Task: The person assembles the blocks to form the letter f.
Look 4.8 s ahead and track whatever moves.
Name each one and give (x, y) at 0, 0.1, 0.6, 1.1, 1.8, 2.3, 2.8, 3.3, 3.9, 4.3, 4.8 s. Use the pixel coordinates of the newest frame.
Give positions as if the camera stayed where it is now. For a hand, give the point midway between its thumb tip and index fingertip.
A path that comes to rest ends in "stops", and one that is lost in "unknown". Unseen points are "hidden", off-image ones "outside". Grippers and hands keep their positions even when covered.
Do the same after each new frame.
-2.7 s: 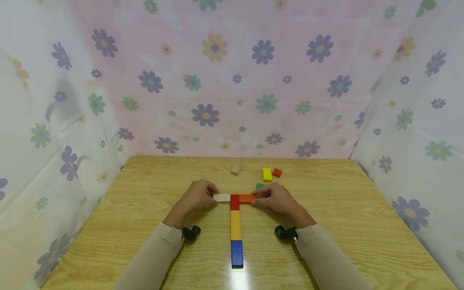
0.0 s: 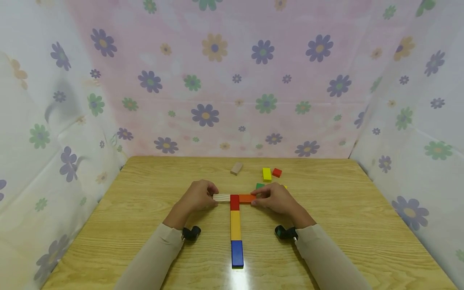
right hand: (255, 201) (255, 200) (256, 200) (258, 194) (268, 177) (271, 174) stops

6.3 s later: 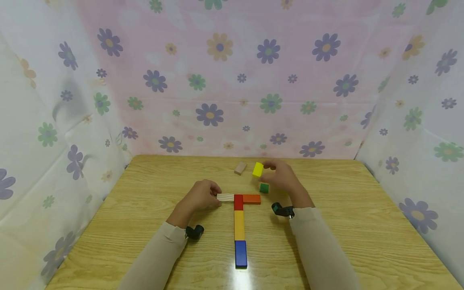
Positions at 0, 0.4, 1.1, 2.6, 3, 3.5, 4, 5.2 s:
bright yellow rectangular block: (258, 170) (252, 174) (244, 179) (242, 182) (242, 183) (240, 184) stops
right hand: (264, 172) (258, 175) (250, 182) (248, 184) (250, 181) (246, 182) stops

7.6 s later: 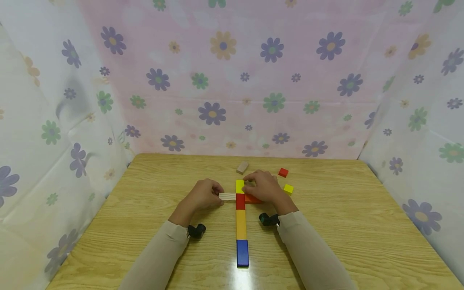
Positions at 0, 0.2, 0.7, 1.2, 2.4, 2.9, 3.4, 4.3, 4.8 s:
right hand: (246, 185) (246, 185) (246, 185) (246, 185) (246, 185) (249, 178) (247, 171) (249, 167) (251, 170)

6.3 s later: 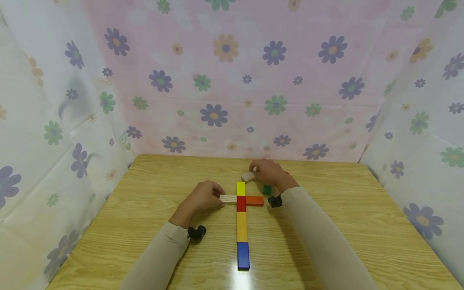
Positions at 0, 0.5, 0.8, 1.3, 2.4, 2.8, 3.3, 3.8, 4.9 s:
right hand: (255, 176) (253, 176) (253, 176) (252, 175) (252, 175) (252, 175) (252, 175) (253, 174) (272, 169)

